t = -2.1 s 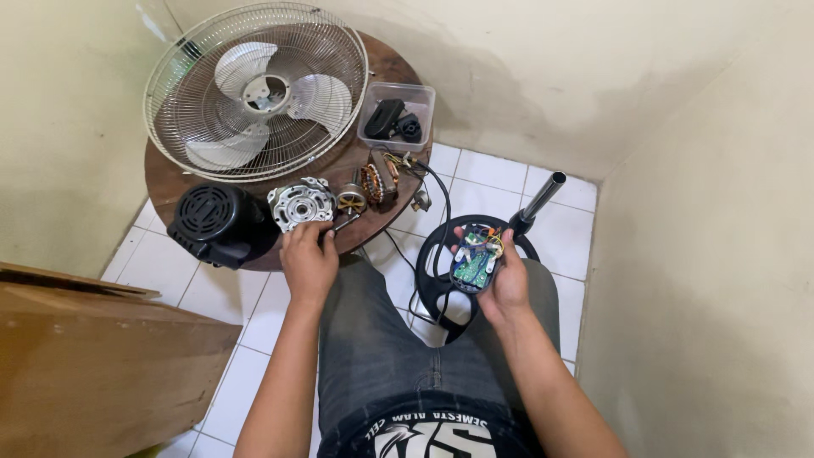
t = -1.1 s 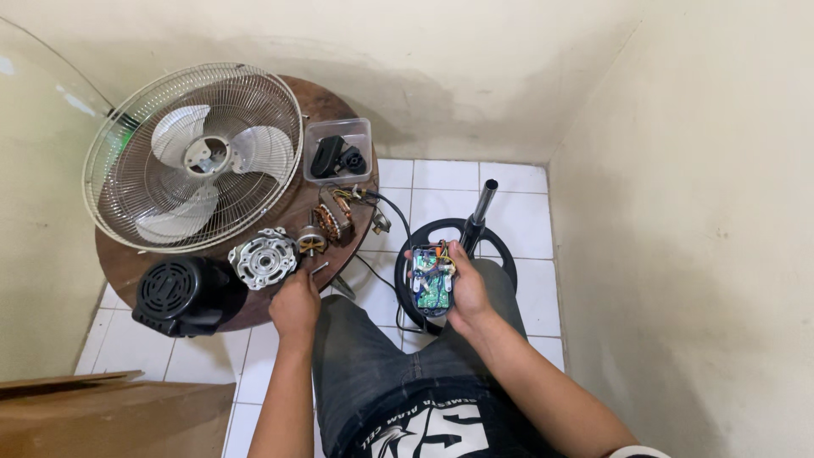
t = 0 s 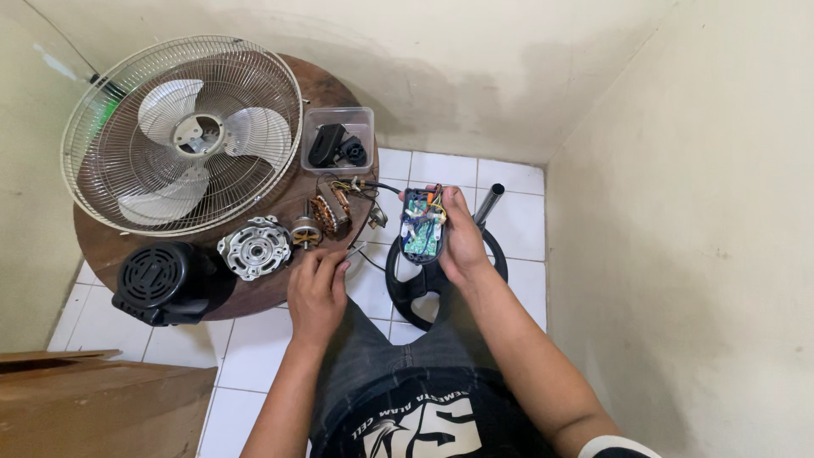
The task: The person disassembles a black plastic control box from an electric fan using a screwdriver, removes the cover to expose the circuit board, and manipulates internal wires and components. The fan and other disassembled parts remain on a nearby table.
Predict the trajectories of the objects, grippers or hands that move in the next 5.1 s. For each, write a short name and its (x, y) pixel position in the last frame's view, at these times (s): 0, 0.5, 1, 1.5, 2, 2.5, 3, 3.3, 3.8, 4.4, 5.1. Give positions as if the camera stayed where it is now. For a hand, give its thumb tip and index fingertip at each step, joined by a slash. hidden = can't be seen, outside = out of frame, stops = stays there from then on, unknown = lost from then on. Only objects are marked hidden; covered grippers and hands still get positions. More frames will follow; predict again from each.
black control box with green circuit board: (421, 225) (423, 219) (423, 216) (426, 215) (427, 217) (427, 222) (440, 223) (439, 223) (427, 231) (435, 226) (441, 222)
black-handled screwdriver: (347, 254) (404, 256) (415, 257) (418, 256) (418, 255) (416, 257) (405, 253) (405, 253) (400, 254) (396, 253) (395, 248)
left hand: (345, 264)/(343, 253) (406, 266)/(400, 254) (418, 270)/(411, 260) (420, 269)/(414, 262) (420, 267)/(413, 259) (418, 271)/(410, 263) (407, 268)/(401, 263) (406, 267)/(400, 262) (398, 270)/(389, 263) (400, 258)/(382, 257) (390, 261)/(388, 247)
right hand: (451, 187)/(431, 192) (456, 181)/(437, 183) (454, 181)/(439, 181) (457, 182)/(445, 181) (456, 186)/(443, 185) (459, 190)/(439, 190) (476, 185)/(450, 189) (474, 187)/(452, 192) (453, 202)/(440, 200) (466, 197)/(446, 198) (475, 192)/(455, 195)

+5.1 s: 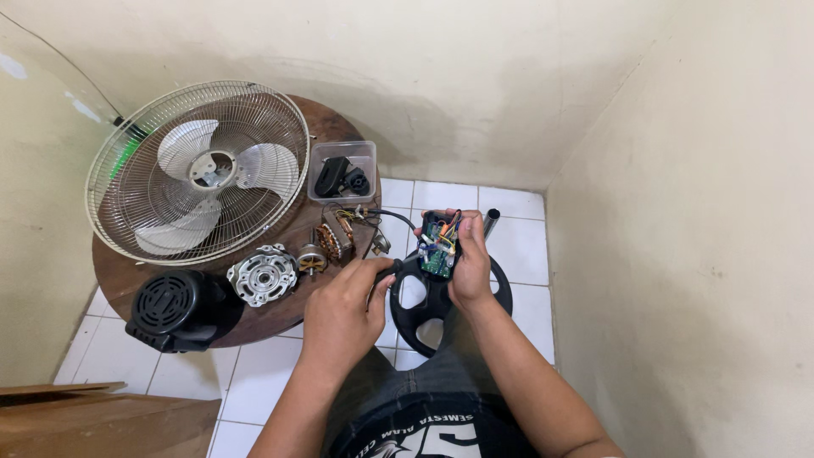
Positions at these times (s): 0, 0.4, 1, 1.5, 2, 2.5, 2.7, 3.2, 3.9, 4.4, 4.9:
black control box with green circuit board: (439, 244) (437, 242) (429, 220) (433, 220) (432, 230) stops
black-handled screwdriver: (394, 267) (396, 265) (396, 242) (398, 240) (398, 247) (398, 247) (397, 246) (397, 247) (395, 247) (390, 247) (388, 244)
left hand: (390, 279)/(388, 266) (397, 273)/(390, 265) (397, 250)/(389, 237) (401, 247)/(383, 244) (409, 251)/(391, 243) (396, 244)/(390, 240) (391, 255)/(392, 235) (399, 254)/(399, 231) (398, 250)/(394, 225) (400, 252)/(385, 232) (388, 248)/(378, 226)
right hand: (470, 216)/(451, 219) (466, 211)/(448, 216) (458, 191)/(436, 187) (461, 189)/(440, 187) (460, 195)/(438, 194) (458, 199)/(436, 198) stops

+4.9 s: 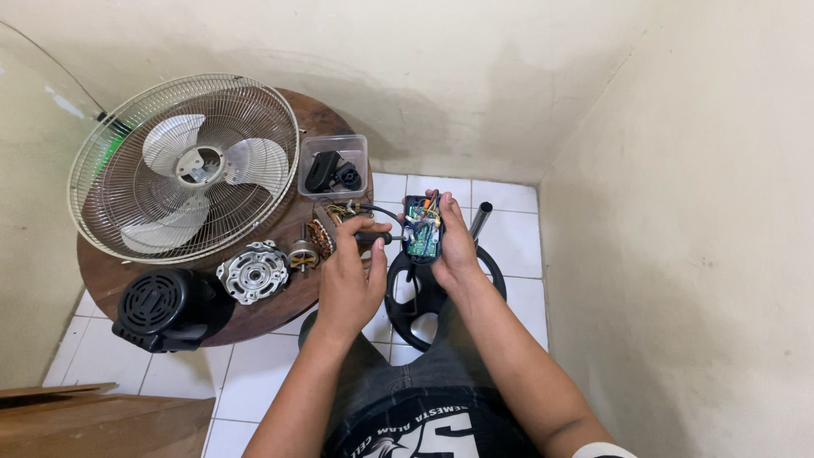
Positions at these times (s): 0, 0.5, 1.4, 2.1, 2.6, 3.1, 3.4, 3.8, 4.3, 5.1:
black control box with green circuit board: (421, 229) (422, 229) (423, 227) (428, 229) (456, 230) (478, 233) (484, 233) (485, 229) stops
black-handled screwdriver: (379, 238) (376, 238) (378, 242) (387, 243) (424, 246) (447, 250) (457, 255) (462, 251) (460, 228) (463, 226)
left hand: (379, 242)/(369, 220) (377, 241)/(362, 222) (382, 247)/(369, 226) (396, 248)/(378, 230) (425, 251)/(419, 232) (440, 258)/(446, 226) (449, 261)/(454, 230) (457, 258)/(460, 233) (458, 235)/(460, 209) (463, 236)/(469, 210)
right hand: (450, 193)/(428, 194) (450, 192)/(427, 193) (451, 190)/(426, 190) (459, 192)/(436, 192) (493, 195)/(465, 194) (518, 200)/(490, 197) (522, 200)/(496, 197) stops

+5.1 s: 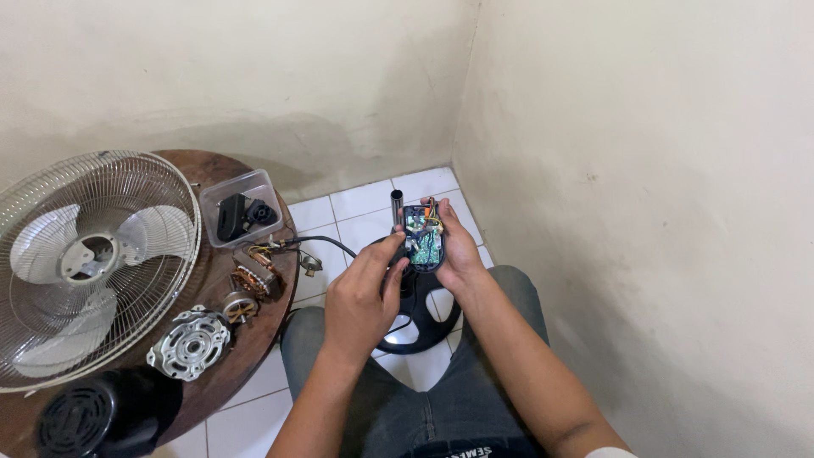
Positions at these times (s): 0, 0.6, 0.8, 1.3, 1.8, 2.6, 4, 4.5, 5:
black control box with green circuit board: (422, 237) (430, 271) (432, 281) (430, 289) (421, 288) (424, 287) (419, 289) (416, 261) (416, 264)
black-handled screwdriver: (399, 252) (422, 306) (423, 330) (429, 350) (419, 354) (416, 347) (408, 357) (399, 326) (404, 328)
left hand: (404, 261)/(399, 235) (426, 312)/(419, 288) (429, 330)/(422, 308) (433, 353)/(425, 333) (426, 357)/(416, 341) (423, 351)/(412, 332) (411, 361)/(402, 349) (398, 339)/(393, 319) (410, 333)/(398, 323)
right hand: (447, 199)/(426, 205) (452, 230)/(428, 236) (453, 241)/(426, 246) (450, 252)/(422, 251) (442, 261)/(423, 261) (446, 262)/(423, 264) (440, 269)/(417, 259) (436, 242)/(421, 222) (438, 244)/(424, 223)

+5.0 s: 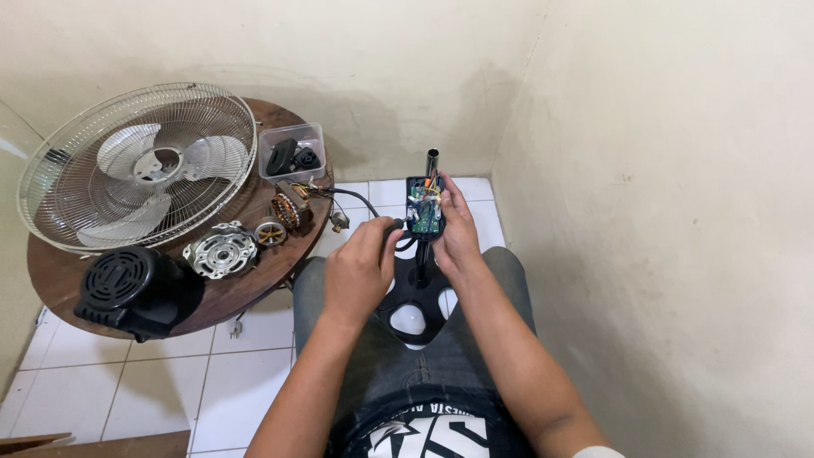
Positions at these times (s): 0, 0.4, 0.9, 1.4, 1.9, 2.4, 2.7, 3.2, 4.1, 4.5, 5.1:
black control box with green circuit board: (424, 207) (423, 211) (423, 211) (417, 214) (417, 214) (416, 216) (414, 218) (412, 220) (417, 220) (412, 224) (409, 223)
black-handled screwdriver: (396, 225) (393, 228) (387, 230) (385, 231) (385, 232) (385, 230) (370, 224) (385, 228) stops
left hand: (400, 232)/(391, 219) (395, 238)/(389, 219) (390, 237)/(381, 220) (394, 236)/(380, 218) (393, 235)/(377, 221) (394, 232)/(378, 219) (381, 223)/(360, 215) (388, 234)/(382, 215) (394, 234)/(387, 225) (392, 233)/(379, 230) (388, 229)/(381, 226)
right hand: (447, 191)/(439, 172) (445, 196)/(437, 176) (446, 197)/(437, 177) (439, 198)/(432, 179) (442, 200)/(432, 180) (439, 200)/(431, 181) (437, 204)/(431, 185) (435, 205)/(428, 186) (440, 204)/(433, 185) (433, 208)/(427, 190) (431, 206)/(423, 187)

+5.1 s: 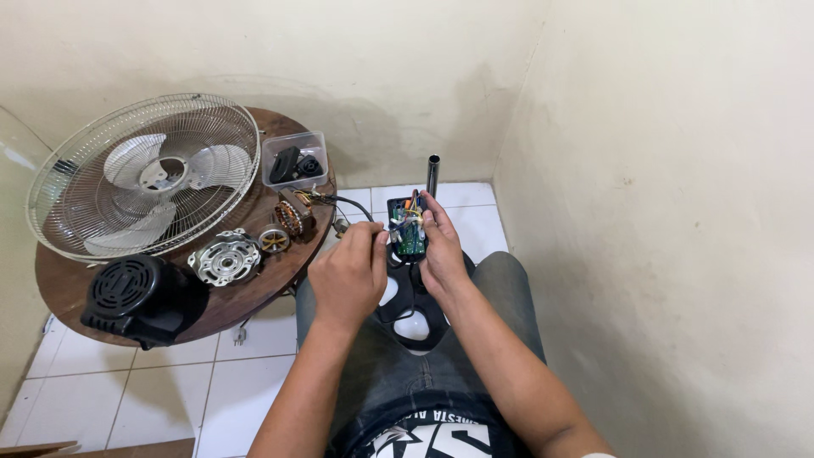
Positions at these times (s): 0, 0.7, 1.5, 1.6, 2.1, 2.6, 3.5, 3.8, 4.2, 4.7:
left hand: (384, 233)/(378, 230) (386, 237)/(378, 229) (395, 234)/(383, 225) (392, 233)/(381, 228) (378, 236)/(366, 220) (379, 240)/(370, 223) (387, 233)/(379, 219) (372, 234)/(365, 214) (379, 237)/(373, 216) (390, 235)/(375, 223)

